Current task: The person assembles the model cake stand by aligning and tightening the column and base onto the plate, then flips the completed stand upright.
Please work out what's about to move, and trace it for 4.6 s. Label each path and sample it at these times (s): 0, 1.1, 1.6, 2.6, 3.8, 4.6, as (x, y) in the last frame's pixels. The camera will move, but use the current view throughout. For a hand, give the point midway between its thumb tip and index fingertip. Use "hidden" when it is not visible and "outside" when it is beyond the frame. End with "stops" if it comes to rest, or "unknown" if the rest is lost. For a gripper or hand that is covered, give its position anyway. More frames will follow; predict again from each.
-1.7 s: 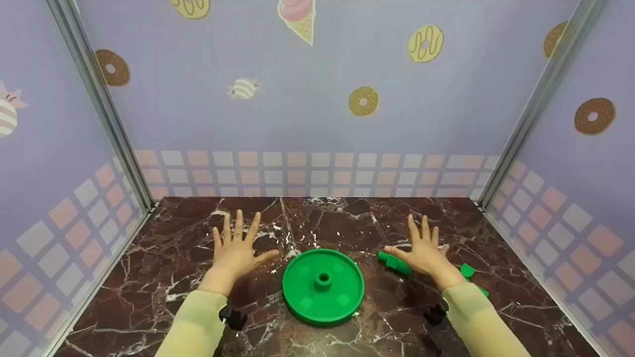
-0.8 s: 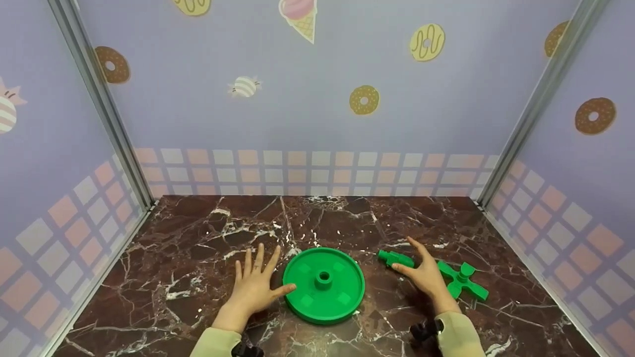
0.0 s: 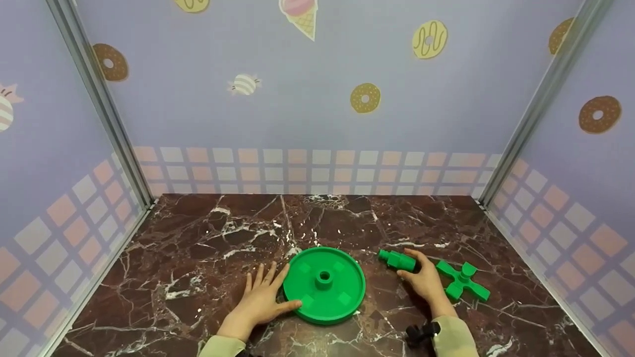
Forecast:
green cylindrical column: (398, 260) (390, 255) (384, 260) (363, 255) (326, 262) (328, 263)
right hand: (397, 255) (391, 252) (380, 252) (357, 246) (322, 252) (324, 255)

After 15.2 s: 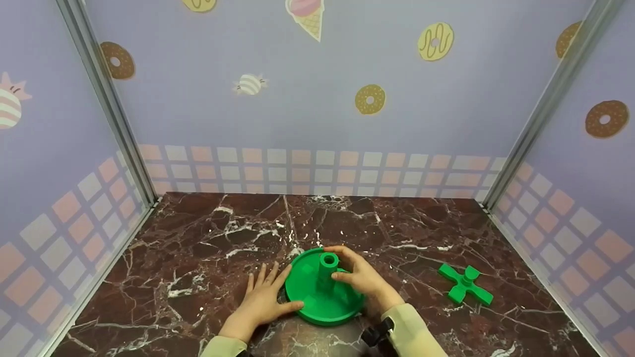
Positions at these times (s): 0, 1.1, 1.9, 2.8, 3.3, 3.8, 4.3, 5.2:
right hand: (323, 257) (324, 260) (322, 257) (323, 259) (323, 259) (322, 260) (322, 259) (345, 257)

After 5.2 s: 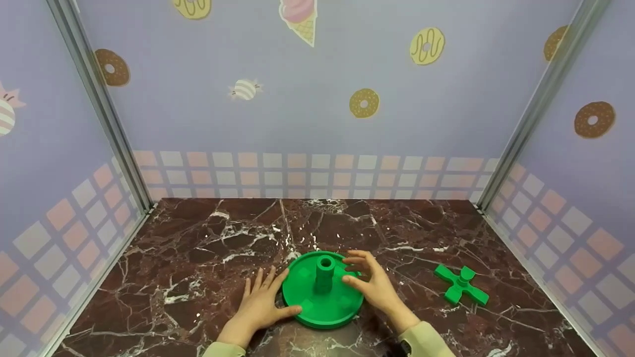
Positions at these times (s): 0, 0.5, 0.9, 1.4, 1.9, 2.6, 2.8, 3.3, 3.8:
green cross-shaped base: (461, 283) (461, 283) (461, 283) (461, 283) (461, 283) (457, 282) (450, 276) (424, 268) (399, 266)
right hand: (342, 260) (389, 259) (436, 257) (467, 267) (465, 282) (461, 284) (455, 279) (430, 269) (405, 265)

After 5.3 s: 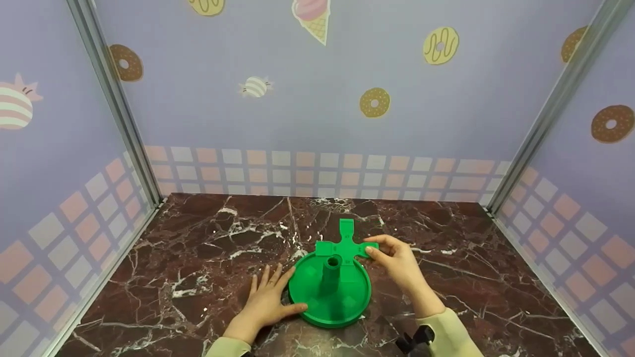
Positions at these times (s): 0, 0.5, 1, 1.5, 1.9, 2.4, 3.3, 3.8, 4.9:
green cross-shaped base: (346, 247) (337, 250) (335, 252) (333, 256) stops
right hand: (361, 240) (350, 242) (348, 246) (347, 249) (346, 253) (344, 259) (353, 251) (348, 242) (350, 254)

